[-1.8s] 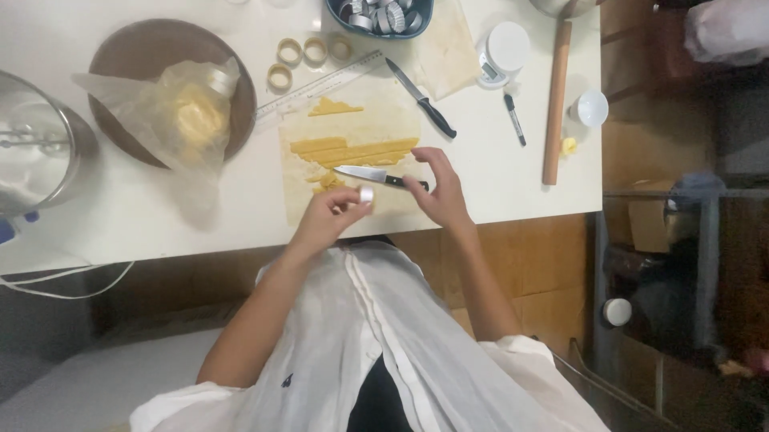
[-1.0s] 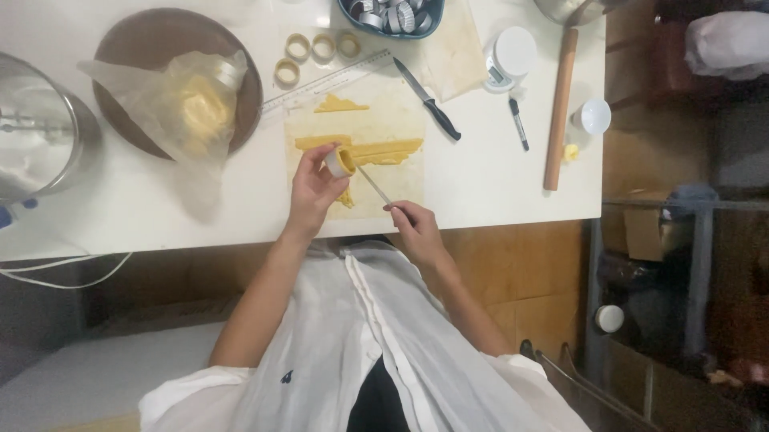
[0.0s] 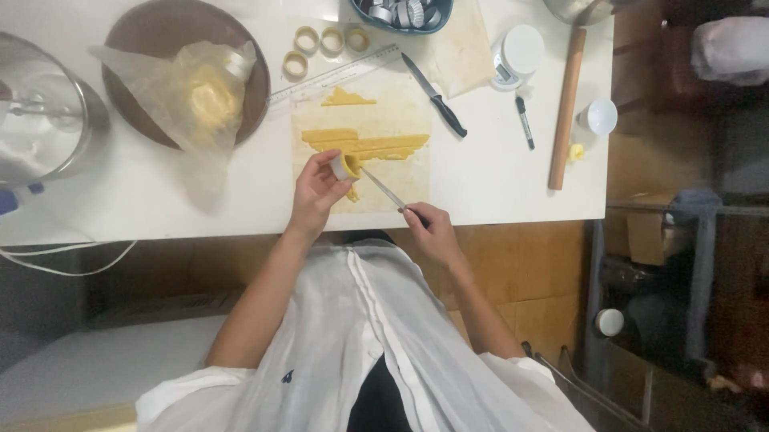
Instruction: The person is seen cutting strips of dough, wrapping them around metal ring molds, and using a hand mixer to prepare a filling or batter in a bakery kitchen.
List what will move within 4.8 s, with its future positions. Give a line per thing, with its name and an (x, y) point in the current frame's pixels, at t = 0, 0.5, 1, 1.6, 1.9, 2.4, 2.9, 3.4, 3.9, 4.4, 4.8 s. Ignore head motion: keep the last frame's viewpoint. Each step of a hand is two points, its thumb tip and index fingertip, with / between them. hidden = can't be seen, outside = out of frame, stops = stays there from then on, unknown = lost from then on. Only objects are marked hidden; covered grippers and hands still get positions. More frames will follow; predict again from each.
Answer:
left hand: (349, 184)/(339, 153) (348, 182)/(341, 152) (341, 182)/(340, 157) (339, 180)/(344, 159) (336, 179)/(343, 158) (341, 185)/(345, 160) (329, 173)/(343, 164) (323, 170)/(341, 162) (328, 177)/(335, 156) (345, 188)/(331, 154) (347, 187)/(333, 153)

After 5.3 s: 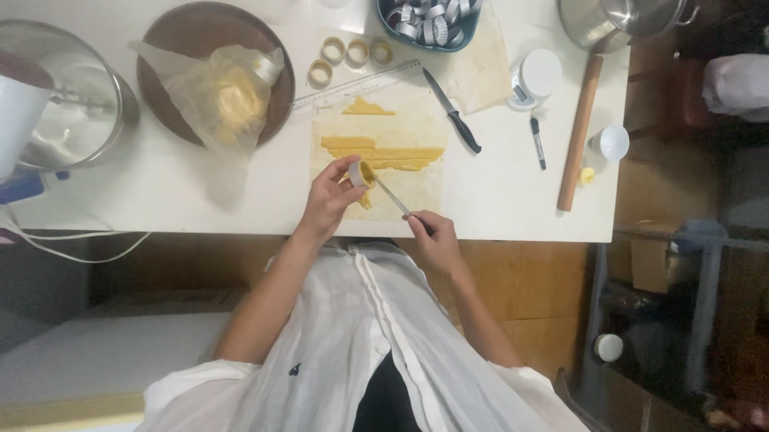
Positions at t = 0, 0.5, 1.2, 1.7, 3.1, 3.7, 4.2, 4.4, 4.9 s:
dough-lined metal ring mold: (362, 174) (362, 177) (361, 180) (356, 178) (356, 181) (380, 186) (382, 166) (427, 142) (425, 126)
wide-blade knife with riveted black handle: (405, 211) (405, 215) (404, 213) (407, 213) (399, 202) (392, 208) (382, 216) stops
white and maroon hand mixer: (17, 108) (17, 108) (17, 108) (17, 108) (17, 108) (17, 108) (17, 108) (17, 108) (13, 150)
left hand: (363, 192)/(357, 160) (350, 178)/(355, 161) (346, 179)/(357, 164) (344, 182)/(355, 165) (338, 178)/(363, 172) (375, 201)/(369, 182) (352, 190)/(348, 176) (118, 157)/(96, 141) outside
right hand: (411, 220)/(408, 220) (412, 221)/(407, 221) (412, 221)/(408, 221) (413, 221)/(411, 220) (402, 210)/(407, 202) (386, 185)/(386, 172) (396, 160)/(396, 158) (438, 133)/(447, 136) (450, 119)/(457, 126)

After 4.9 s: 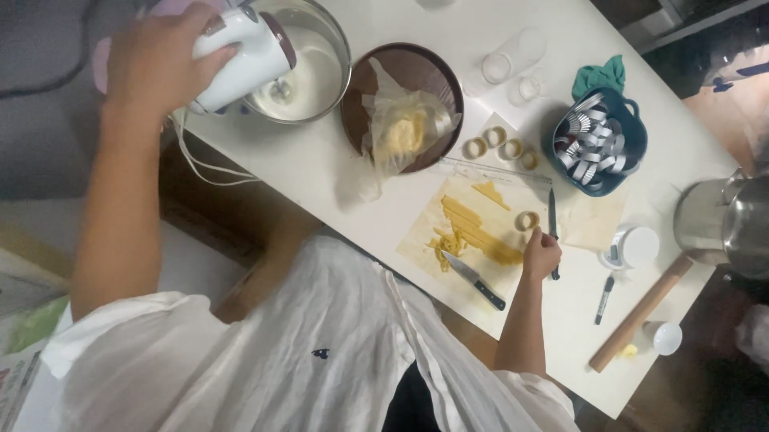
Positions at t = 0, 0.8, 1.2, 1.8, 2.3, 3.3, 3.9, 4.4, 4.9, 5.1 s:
dough-lined metal ring mold: (527, 222) (543, 221) stops
white and maroon hand mixer: (234, 58) (247, 45) (265, 57) (261, 58) (256, 74) (255, 130) (266, 97) (310, 76) (306, 76) (291, 78)
steel bowl of white cream: (298, 62) (298, 62) (298, 62) (298, 62) (298, 62) (300, 58) (389, 155) stops
left hand: (226, 53)/(209, 26) (220, 13)/(220, 7) (237, 24)/(245, 44) (248, 44)/(231, 53) (233, 76)/(218, 88) (238, 172)/(235, 178) (252, 141)/(250, 142) (294, 124)/(290, 122) (294, 121)/(289, 122) (291, 120)/(282, 120)
right hand: (538, 226)/(538, 235) (538, 230)/(535, 237) (533, 226)/(527, 232) (531, 230)/(526, 236) (427, 192)/(430, 180) (354, 100)/(350, 111) (435, 187)/(427, 194) (429, 202)/(421, 205) stops

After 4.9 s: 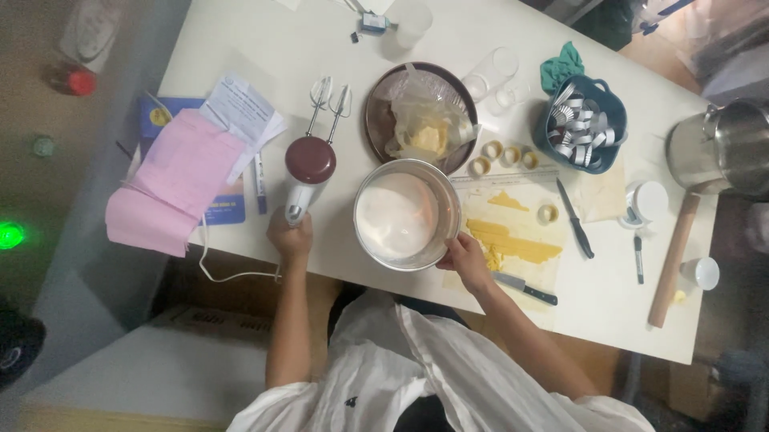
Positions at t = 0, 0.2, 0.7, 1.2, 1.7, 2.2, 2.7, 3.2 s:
white and maroon hand mixer: (308, 172) (300, 180) (320, 202) (325, 232) (308, 250) (314, 250) stops
steel bowl of white cream: (406, 215) (407, 214) (422, 229) (437, 240) (438, 237) (452, 254) (463, 267) (450, 271)
left hand: (302, 209)/(297, 212) (299, 210)/(290, 213) (307, 226)/(292, 225) (306, 246)/(294, 244) (290, 262)/(270, 254) (302, 310)/(290, 305) (394, 284)/(389, 278) (400, 294)/(390, 289)
right hand: (449, 236)/(440, 238) (448, 235)/(438, 237) (455, 248)/(452, 253) (464, 254)/(471, 260) (464, 251)/(461, 254) (474, 272)/(468, 272) (493, 268)/(485, 270) (484, 267)/(480, 275)

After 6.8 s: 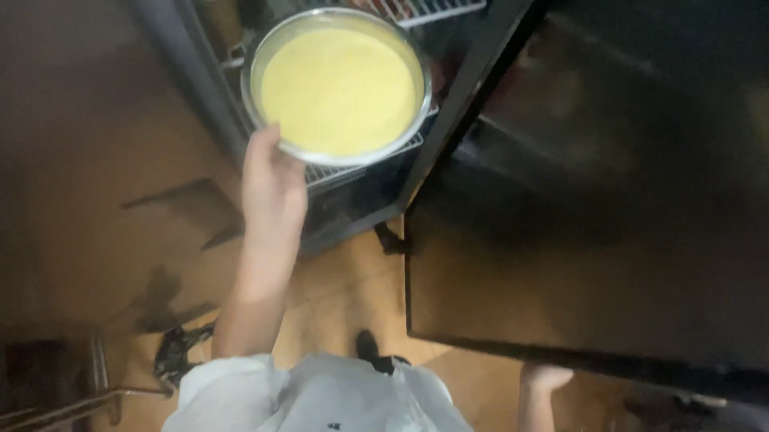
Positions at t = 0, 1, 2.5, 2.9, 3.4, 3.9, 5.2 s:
steel bowl of yellow batter: (336, 88) (63, 161) outside outside outside outside outside
left hand: (274, 131)/(281, 116) (31, 198)/(30, 176) outside outside outside outside outside
right hand: (579, 348)/(570, 326) (234, 154)/(228, 153) outside outside outside outside outside

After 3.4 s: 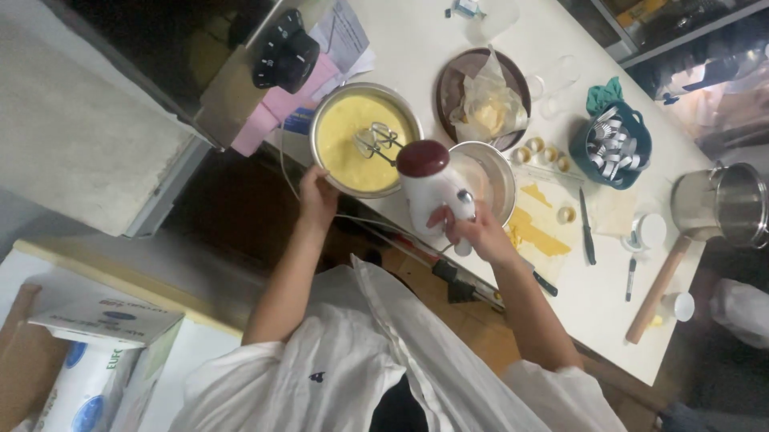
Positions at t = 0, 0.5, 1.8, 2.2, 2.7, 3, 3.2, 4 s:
white and maroon hand mixer: (433, 186) (412, 139) (409, 150) (404, 144) (409, 136) (421, 144) (427, 145) (439, 137)
steel bowl of yellow batter: (365, 140) (367, 123) (375, 114) stops
left hand: (321, 169)/(329, 157) (348, 161)/(352, 150) (337, 143)/(345, 145) (343, 145)/(351, 144) stops
right hand: (453, 231)/(440, 222) (445, 136)/(418, 133) (433, 144)/(418, 150) (426, 138)/(411, 143) (427, 120)/(414, 128) (438, 128)/(424, 136) (444, 130)/(430, 139) (458, 120)/(443, 128)

